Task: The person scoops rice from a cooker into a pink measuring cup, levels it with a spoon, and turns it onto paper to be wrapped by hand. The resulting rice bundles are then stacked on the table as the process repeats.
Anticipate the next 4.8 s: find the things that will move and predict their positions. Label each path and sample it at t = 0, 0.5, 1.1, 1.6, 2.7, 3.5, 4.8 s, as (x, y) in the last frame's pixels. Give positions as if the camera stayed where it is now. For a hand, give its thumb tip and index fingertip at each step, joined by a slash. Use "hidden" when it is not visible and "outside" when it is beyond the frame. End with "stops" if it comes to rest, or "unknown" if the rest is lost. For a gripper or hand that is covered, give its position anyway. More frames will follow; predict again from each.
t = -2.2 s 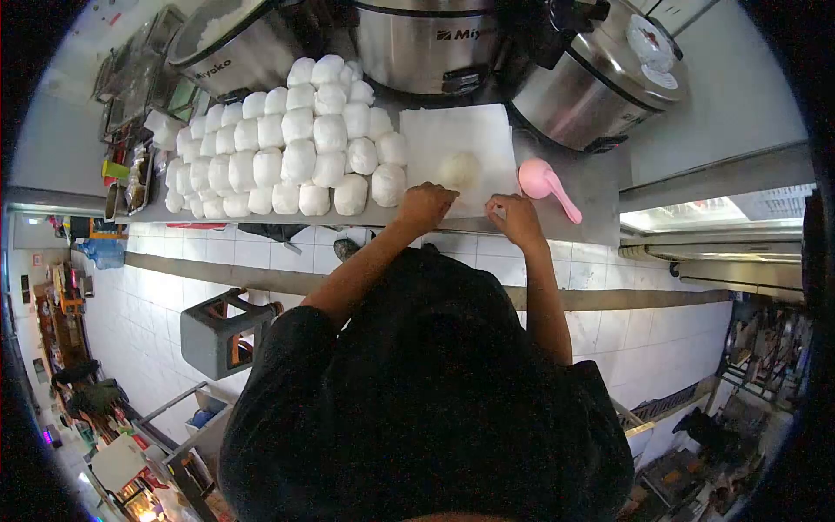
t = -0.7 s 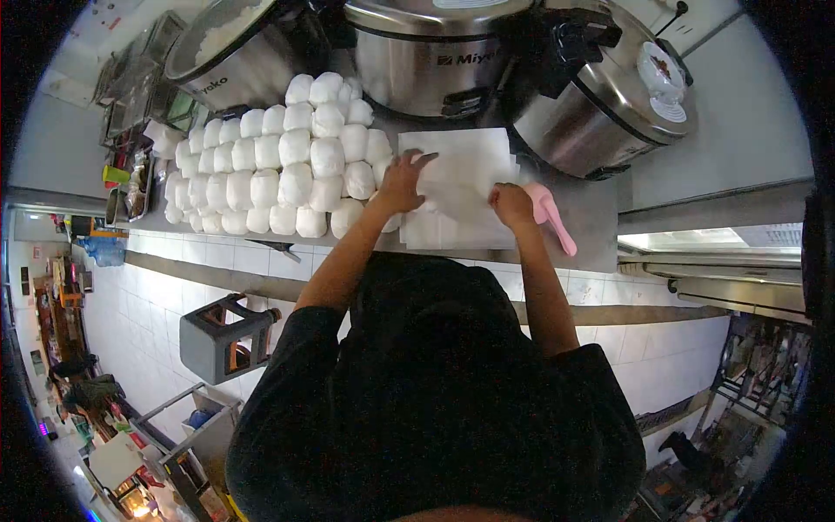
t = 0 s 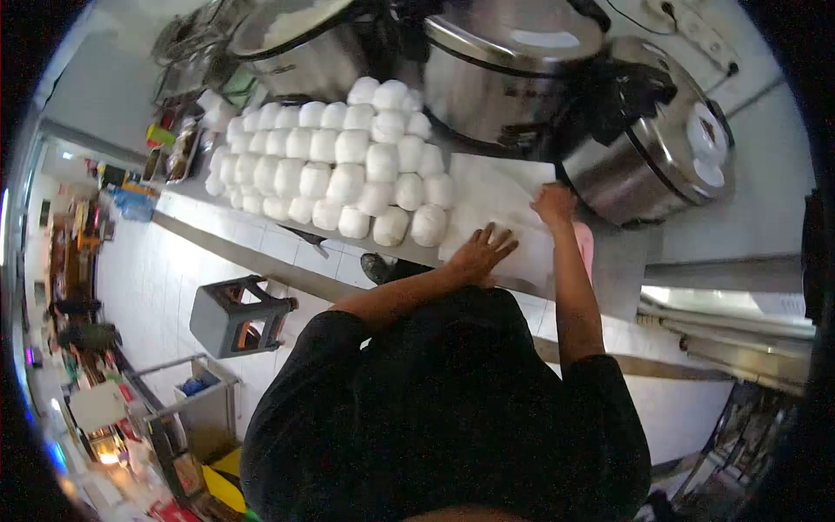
pink measuring cup: (583, 244) (583, 244) (583, 244) (583, 244) (583, 244) (583, 244) (325, 31)
rice portion in white paper wrapper: (498, 222) (507, 239) (506, 228) (504, 229) (361, 140) (355, 124) (363, 88)
left hand: (494, 277)/(513, 241) (504, 252)/(523, 236) (483, 228)/(489, 215) (483, 238)/(490, 213) (302, 170)/(292, 129) (341, 125)/(336, 104) (360, 109)/(356, 66)
right hand: (530, 202)/(538, 196) (522, 254)/(521, 247) (526, 237)/(539, 223) (518, 238)/(519, 237) (336, 139)/(355, 122) (342, 130)/(369, 116) (325, 35)/(333, 14)

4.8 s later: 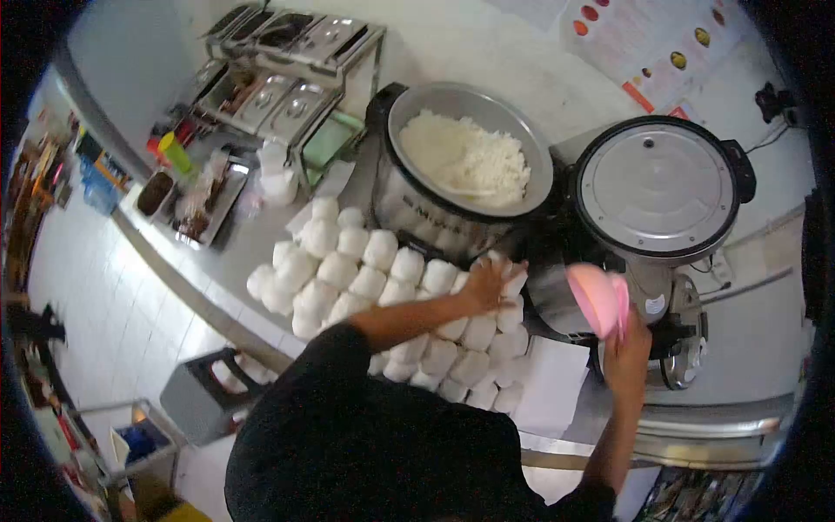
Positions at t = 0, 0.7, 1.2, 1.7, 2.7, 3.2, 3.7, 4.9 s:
pink measuring cup: (600, 300) (462, 149) (432, 170) (507, 124) (435, 131) (450, 153) (443, 141) (428, 311)
white rice spoon: hidden (459, 203) (459, 203) (475, 187) (511, 151) (480, 151) (454, 145) hidden
left hand: (512, 308)/(524, 263) (430, 226)/(393, 166) (430, 230)/(393, 168) (451, 150)/(445, 144) (399, 136)/(410, 129) (415, 156)/(429, 149) (409, 151)/(421, 143) (438, 356)/(411, 323)
right hand: (616, 326)/(623, 302) (453, 157)/(453, 155) (452, 184)/(458, 184) (500, 132)/(488, 142) (518, 141)/(525, 154) (491, 157)/(504, 165) (474, 145)/(481, 169) (450, 363)/(438, 335)

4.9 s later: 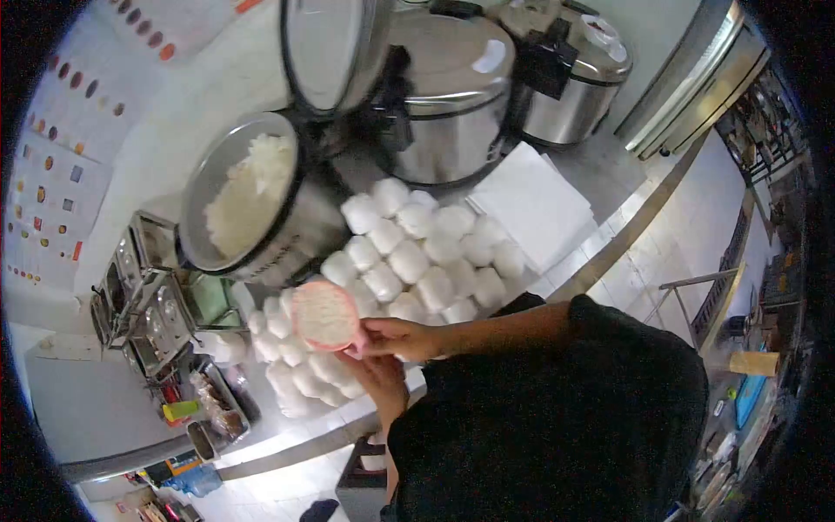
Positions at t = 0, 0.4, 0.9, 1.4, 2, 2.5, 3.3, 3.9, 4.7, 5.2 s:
pink measuring cup: (329, 318) (547, 187) (572, 166) (582, 164) stops
rice portion in white paper wrapper: hidden hidden (545, 202) (548, 204) (531, 204) (545, 198) (541, 213) (541, 213) (565, 206) (550, 217)
left hand: (349, 347)/(329, 340) (559, 278)/(545, 256) (551, 261)/(547, 257) (556, 255)/(550, 250) (565, 221)/(557, 201) (557, 210)/(549, 194) (533, 240)/(527, 224) (530, 225)/(525, 218) (580, 226)/(578, 206) (580, 256)/(550, 228)
right hand: (363, 341)/(343, 329) (579, 203)/(567, 190) (601, 181)/(596, 168) (593, 230)/(590, 227) (534, 179)/(529, 169) (555, 189)/(547, 179) (569, 213)/(562, 201) (561, 207)/(563, 204) (566, 205)/(568, 196) (534, 214)/(529, 203)

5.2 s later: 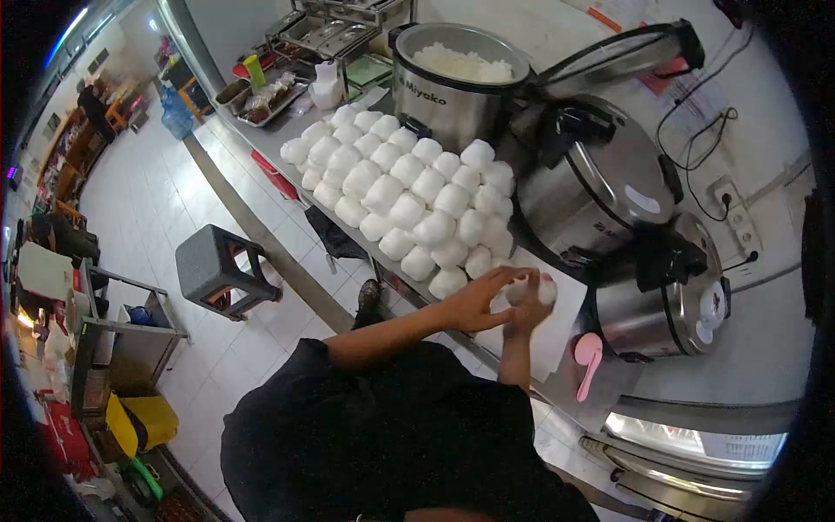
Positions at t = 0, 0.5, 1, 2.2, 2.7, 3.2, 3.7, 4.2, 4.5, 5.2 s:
pink measuring cup: (590, 354) (590, 354) (596, 361) (509, 104) (474, 82) (450, 85) (471, 25) (431, 24) (428, 46) (429, 47)
white rice spoon: hidden hidden hidden (444, 79) (444, 79) (444, 79) (441, 78) (438, 77) (436, 67) (429, 38)
rice portion in white paper wrapper: (538, 291) (455, 155) (458, 163) stops
left hand: (517, 317)/(531, 277) (456, 151)/(441, 131) (437, 160)/(421, 134) (410, 84)/(386, 47) (430, 88)/(392, 52) (425, 85)/(396, 52) (448, 26)/(449, 29) (407, 29)/(412, 28) (394, 43)/(405, 43) (400, 43)/(411, 41)
right hand: (535, 274)/(542, 273) (469, 196)/(490, 185) (578, 369)/(601, 378) (516, 92)/(530, 79) (488, 75)/(495, 76) (462, 77)/(476, 79) (458, 33)/(450, 37) (436, 78)/(449, 80) (436, 93)/(448, 93) (448, 32)/(458, 54)

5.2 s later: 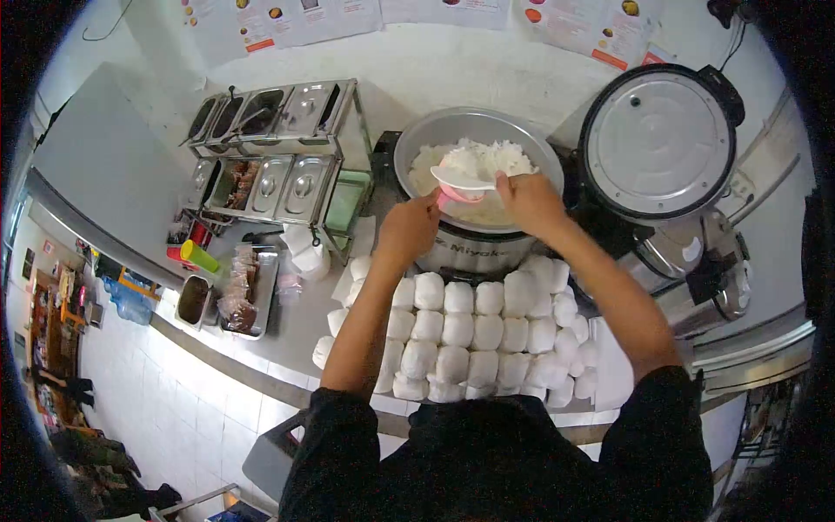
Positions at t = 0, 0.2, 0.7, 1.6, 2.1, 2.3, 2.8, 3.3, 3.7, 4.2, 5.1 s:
pink measuring cup: (461, 187) (460, 181) (460, 180) (451, 171) (450, 167) (438, 180) (611, 345) (618, 366) (664, 353) stops
white rice spoon: (462, 179) (483, 180) (468, 171) (461, 172) (485, 175) (493, 177) hidden hidden hidden hidden hidden
left hand: (435, 207)/(438, 191) (436, 206)/(442, 190) (436, 205)/(445, 191) (429, 198)/(436, 184) (437, 213)/(440, 191) (439, 234)/(421, 212) (593, 420)/(587, 418) (617, 412)/(621, 399) (612, 406)/(611, 400) (620, 400)/(616, 398) (627, 393)/(640, 374)
right hand: (504, 174)/(515, 196) (513, 176)/(522, 194) (499, 167)/(514, 182) (486, 176)/(499, 186) (518, 154)/(517, 147) (504, 171)/(505, 148) (619, 373)/(611, 373) (638, 381)/(641, 367) (670, 371)/(677, 358) (645, 397)/(640, 394) (645, 351)/(643, 349)

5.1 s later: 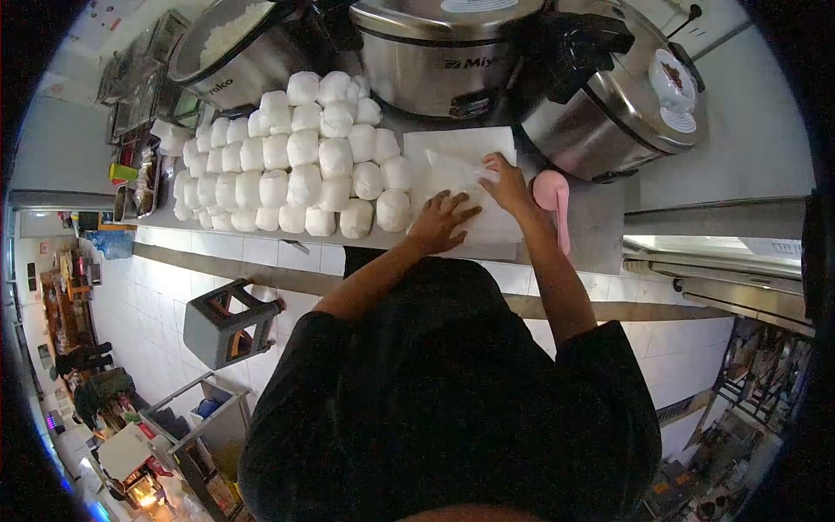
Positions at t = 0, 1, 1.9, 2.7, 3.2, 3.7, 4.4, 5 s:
pink measuring cup: (552, 194) (552, 194) (552, 194) (552, 194) (508, 157) (211, 16) (227, 63) outside
rice portion in white paper wrapper: (462, 189) (461, 199) (484, 201) (248, 124) (245, 119) stops
left hand: (463, 234)/(479, 208) (444, 196)/(451, 180) (478, 234)/(475, 198) (236, 114)/(230, 119) (217, 119)/(203, 119) (211, 94)/(176, 87) (207, 97)/(177, 88) (170, 41)/(179, 38)
right hand: (484, 173)/(484, 171) (489, 200)/(496, 191) (468, 203)/(482, 193) (382, 129)/(409, 97) (504, 175)/(527, 170) (216, 8)/(228, 3) (230, 57)/(243, 48) (198, 6)/(201, 15)

